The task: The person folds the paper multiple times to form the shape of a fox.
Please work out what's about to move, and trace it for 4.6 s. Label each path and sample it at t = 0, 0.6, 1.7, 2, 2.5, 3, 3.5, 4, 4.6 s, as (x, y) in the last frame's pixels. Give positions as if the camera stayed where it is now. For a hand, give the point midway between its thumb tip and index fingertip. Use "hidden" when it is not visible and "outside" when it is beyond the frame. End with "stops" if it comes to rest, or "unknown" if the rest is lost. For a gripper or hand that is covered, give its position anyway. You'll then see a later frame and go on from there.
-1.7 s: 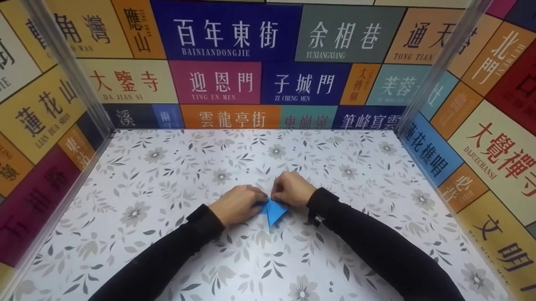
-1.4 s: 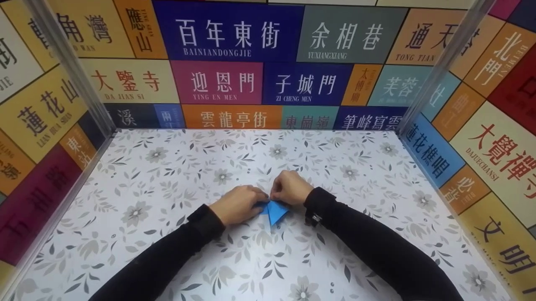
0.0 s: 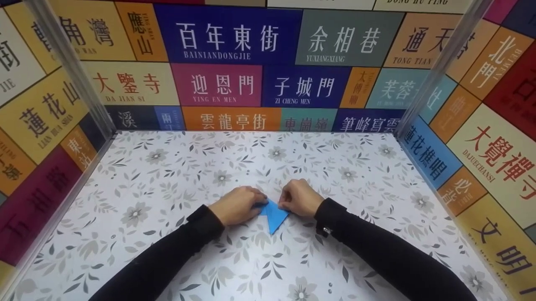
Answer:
blue origami paper: (273, 213) (273, 214) (273, 214) (273, 214) (272, 214) (270, 215) (264, 209) (258, 207) (257, 208)
left hand: (270, 203) (270, 202) (271, 202) (270, 202) (269, 202) (269, 201) (261, 194) (237, 189) (235, 194)
right hand: (285, 202) (294, 208) (291, 204) (283, 201) (280, 203) stops

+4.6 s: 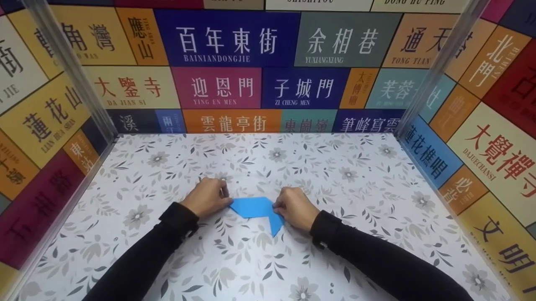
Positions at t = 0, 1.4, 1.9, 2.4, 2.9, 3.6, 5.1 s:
blue origami paper: (258, 209) (263, 210) (267, 211) (269, 213) stops
left hand: (236, 195) (254, 201) (261, 209) (265, 214) (268, 217) (270, 219) (271, 223)

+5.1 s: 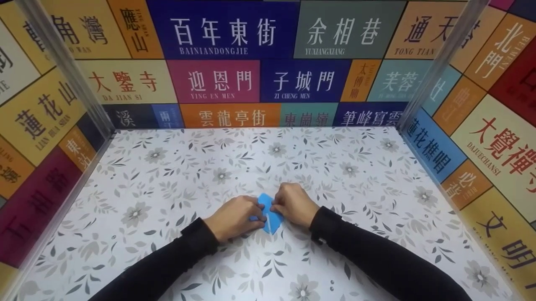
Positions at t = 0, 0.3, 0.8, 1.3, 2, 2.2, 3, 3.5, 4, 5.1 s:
left hand: (270, 220) (271, 219) (272, 219) (274, 220) (274, 219) (274, 219) (275, 220) (270, 215) (268, 217) (264, 190)

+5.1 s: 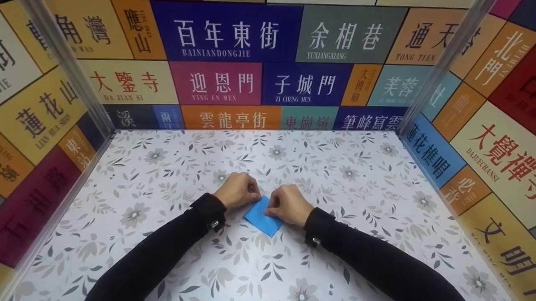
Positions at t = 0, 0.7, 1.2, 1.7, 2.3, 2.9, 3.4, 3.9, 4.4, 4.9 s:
left hand: (264, 193) (265, 191) (263, 194) (259, 200) (250, 208) (247, 211) (247, 211) (252, 209) (264, 200) (270, 194)

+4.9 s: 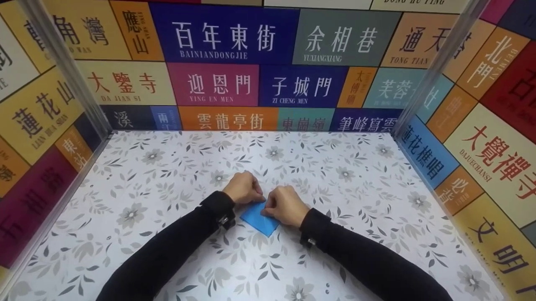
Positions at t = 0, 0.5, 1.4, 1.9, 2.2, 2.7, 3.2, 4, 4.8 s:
blue origami paper: (259, 217) (259, 217) (259, 217) (257, 208) (256, 196) (257, 181) (262, 182) (270, 195) (265, 200)
left hand: (267, 194) (267, 193) (265, 194) (261, 185) (260, 173) (262, 169) (266, 177) (272, 197) (270, 218)
right hand: (269, 209) (269, 209) (269, 209) (275, 196) (280, 187) (291, 181) (296, 180) (295, 181) (286, 194)

